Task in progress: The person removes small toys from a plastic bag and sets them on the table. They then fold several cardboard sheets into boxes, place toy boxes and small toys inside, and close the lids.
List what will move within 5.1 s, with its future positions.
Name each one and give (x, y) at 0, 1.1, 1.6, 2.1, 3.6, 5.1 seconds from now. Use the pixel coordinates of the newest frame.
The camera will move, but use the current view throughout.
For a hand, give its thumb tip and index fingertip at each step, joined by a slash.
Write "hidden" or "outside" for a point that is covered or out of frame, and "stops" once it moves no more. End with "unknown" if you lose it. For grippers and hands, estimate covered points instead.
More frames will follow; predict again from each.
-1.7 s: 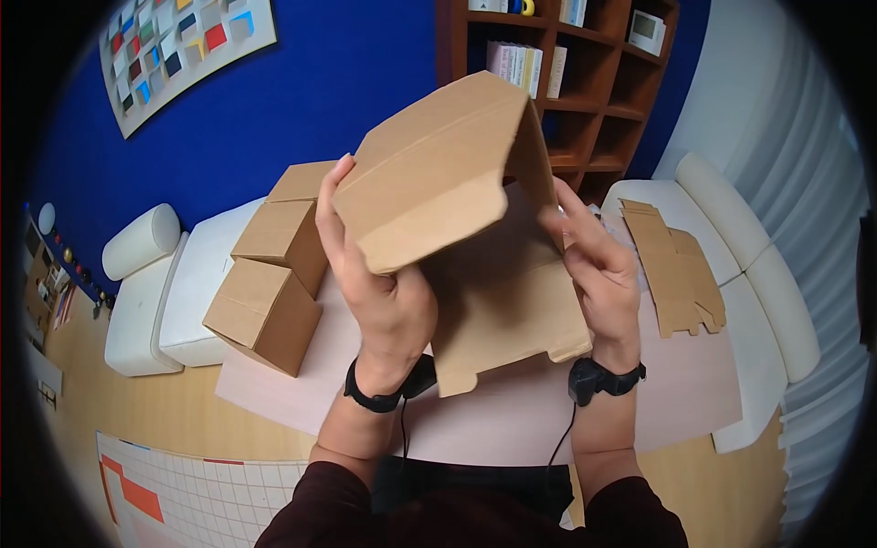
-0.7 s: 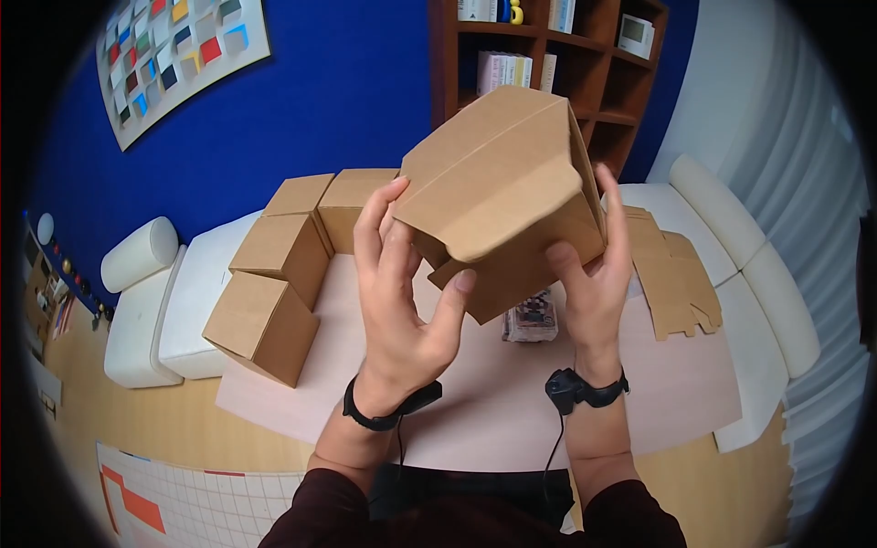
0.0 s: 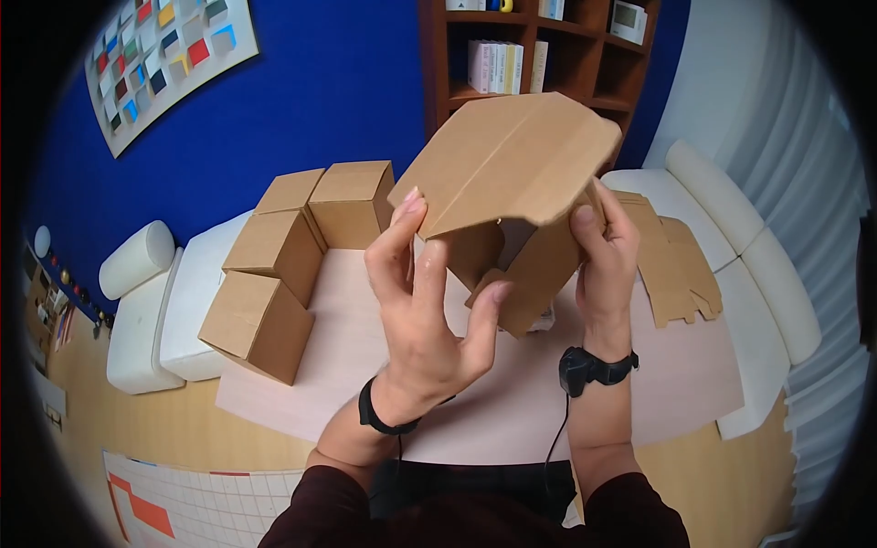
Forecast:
brown cardboard box: (507, 205) (508, 219) (503, 222) (505, 213) (554, 272) (455, 306)
left hand: (487, 282)/(455, 225) (466, 274)/(469, 223) (511, 317)/(454, 308) (451, 240)/(420, 192) (486, 256)/(506, 256) (405, 288)/(433, 293)
right hand: (583, 195)/(574, 168) (598, 207)/(602, 188) (591, 212)/(595, 192) (578, 233)/(584, 215) (663, 229)/(650, 208) (456, 340)/(457, 332)

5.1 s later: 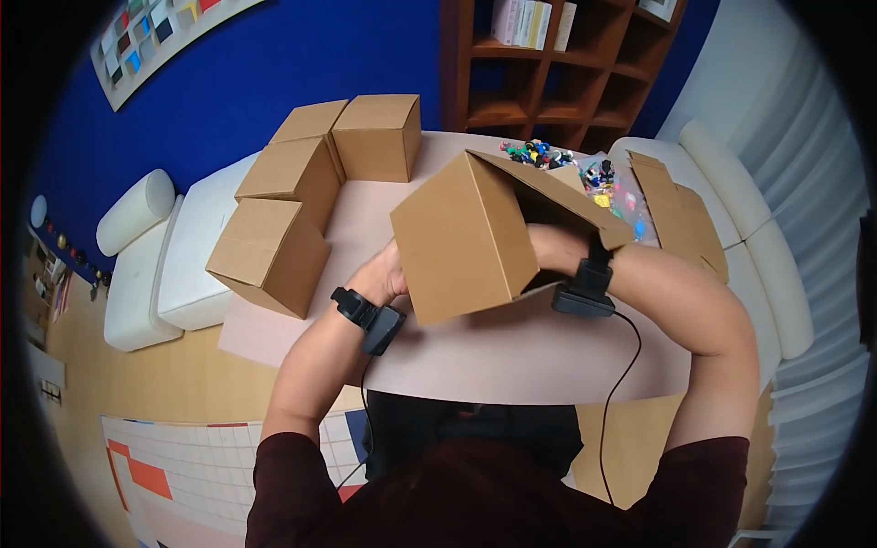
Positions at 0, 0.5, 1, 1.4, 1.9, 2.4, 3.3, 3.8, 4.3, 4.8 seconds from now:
brown cardboard box: (486, 236) (460, 249) (458, 233) (464, 239) (453, 251) (452, 228) (469, 255) (462, 253) (414, 218) (372, 175)
silver and purple toy box: (561, 234) (561, 234) (561, 234) (548, 233) (468, 191) (444, 261) hidden hidden hidden hidden
orange toy box: hidden hidden hidden hidden (534, 253) (534, 253) (534, 253) (534, 253) (534, 253) (537, 231)
left hand: (436, 215)/(462, 223) (394, 192)/(400, 183) (479, 301)/(476, 256) (449, 307)/(471, 281) (445, 309)/(446, 293) (371, 290)/(375, 274) (403, 231)/(417, 214) (443, 291)/(468, 252) (468, 247)/(465, 201) (395, 191)/(392, 152)
right hand: (487, 269)/(486, 263) (451, 271)/(453, 263) (544, 203)/(545, 170) (546, 256)/(549, 204) (516, 223)/(462, 152) (508, 175)/(478, 142) (500, 214)/(483, 202) (512, 227)/(488, 205) (505, 232)/(495, 191) (535, 269)/(528, 216)

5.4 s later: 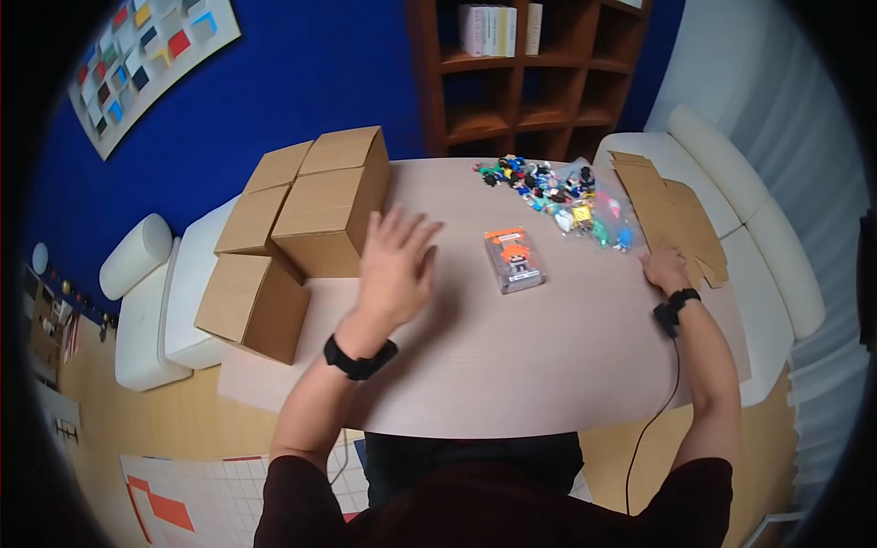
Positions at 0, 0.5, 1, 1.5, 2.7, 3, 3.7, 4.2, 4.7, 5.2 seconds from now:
fold-up brown cardboard box: (670, 219) (677, 217) (639, 113) (513, 175) (483, 123) (504, 124) (527, 160) (466, 166) (473, 176) (486, 170)
left hand: (425, 249)/(437, 222) (486, 262)/(500, 244) (520, 234)/(509, 183) (501, 271)/(503, 177) (413, 208)/(381, 149) (443, 235)/(452, 171) (461, 220)/(474, 191) (436, 217)/(422, 169) (429, 209)/(402, 150) (425, 217)/(420, 153)
right hand: (643, 258)/(664, 242) (667, 239)/(675, 231) (719, 133)/(712, 116) (611, 157)/(605, 118) (518, 229)/(563, 113) (551, 178)/(581, 105) (548, 204)/(554, 166) (534, 205)/(563, 105) (521, 253)/(536, 131) (591, 216)/(551, 130)

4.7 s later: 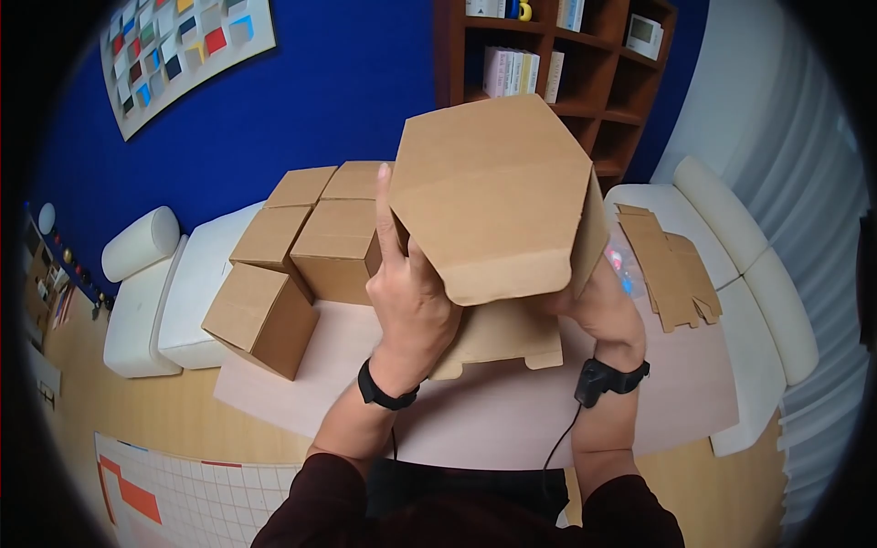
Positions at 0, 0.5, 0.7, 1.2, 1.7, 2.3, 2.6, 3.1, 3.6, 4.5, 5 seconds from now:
fold-up brown cardboard box: (496, 226) (510, 222) (506, 228) (549, 214) (553, 199) (507, 183) (528, 189) (508, 189) (493, 184) (531, 245) (526, 243)
left hand: (454, 251)/(439, 196) (449, 258)/(457, 203) (442, 269)/(466, 207) (438, 293)/(501, 231) (513, 278)/(507, 259) (470, 246)/(413, 182) (471, 253)/(434, 198) (449, 246)/(404, 182) (412, 228)/(391, 182) (456, 242)/(470, 192) (458, 261)/(470, 204)
right hand: (533, 299)/(555, 190) (598, 271)/(569, 189) (548, 248)/(558, 193) (583, 228)/(580, 203) (595, 221)/(580, 204) (555, 222)/(552, 200) (556, 233)/(568, 195) (541, 237)/(548, 208) (528, 272)/(549, 201) (574, 256)/(576, 225) (581, 248)/(599, 205)

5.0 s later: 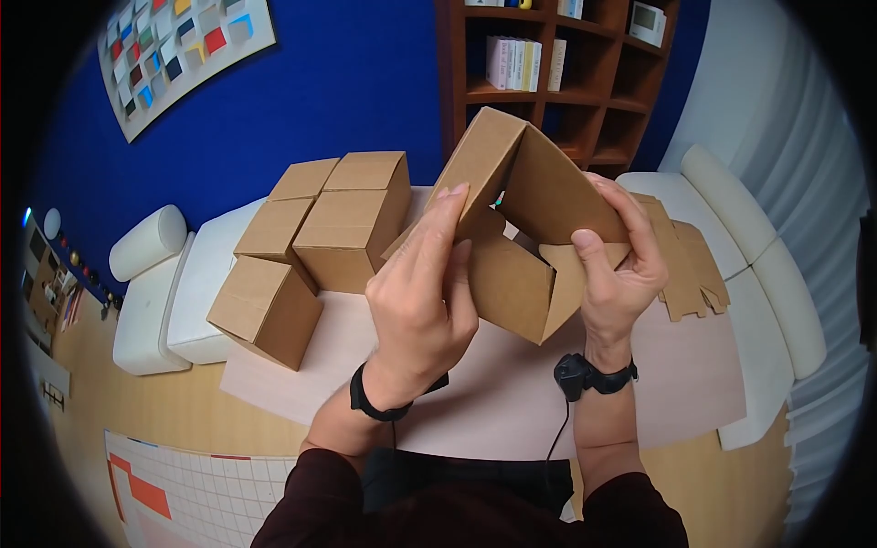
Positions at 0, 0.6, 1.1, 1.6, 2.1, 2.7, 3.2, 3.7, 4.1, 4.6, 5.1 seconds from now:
fold-up brown cardboard box: (521, 226) (524, 221) (514, 214) (553, 272) (523, 341) (560, 395) (554, 368) (531, 354) (503, 356) (522, 330) (552, 318)
left hand: (452, 245)/(460, 187) (433, 211)/(436, 178) (399, 187)/(422, 183) (470, 212)/(485, 194) (505, 313)/(498, 191) (551, 409)/(537, 324) (529, 382)/(501, 292) (503, 363)/(498, 264) (471, 321)/(471, 267) (496, 324)/(468, 246) (461, 273)/(497, 274)
right hand: (579, 232)/(595, 187) (601, 257)/(604, 201) (613, 213)/(595, 202) unknown

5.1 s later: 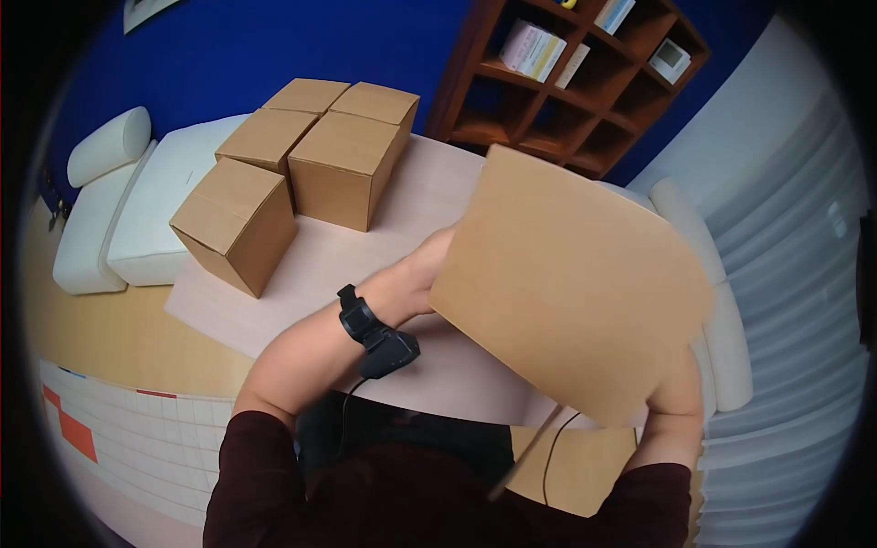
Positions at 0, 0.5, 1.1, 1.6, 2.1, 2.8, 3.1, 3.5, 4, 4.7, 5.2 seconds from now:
fold-up brown cardboard box: (569, 281) (462, 297) (438, 301) (467, 271) (460, 266) (467, 283) (470, 280) (470, 270) (454, 261) (459, 273) (464, 272)
orange toy box: (519, 235) (519, 235) (519, 235) (519, 235) (516, 239) (511, 216) (469, 253) (463, 279) (451, 282) (465, 278) (465, 278)
left hand: (493, 220)/(523, 230) (431, 265)/(441, 283) (450, 249)/(475, 228) (443, 316)/(444, 290) (438, 314)/(437, 295) (431, 297)/(434, 277) (428, 298)/(428, 280) (430, 294)/(428, 279) (407, 259)/(411, 229) (427, 267)/(444, 235) (405, 202)/(442, 221)

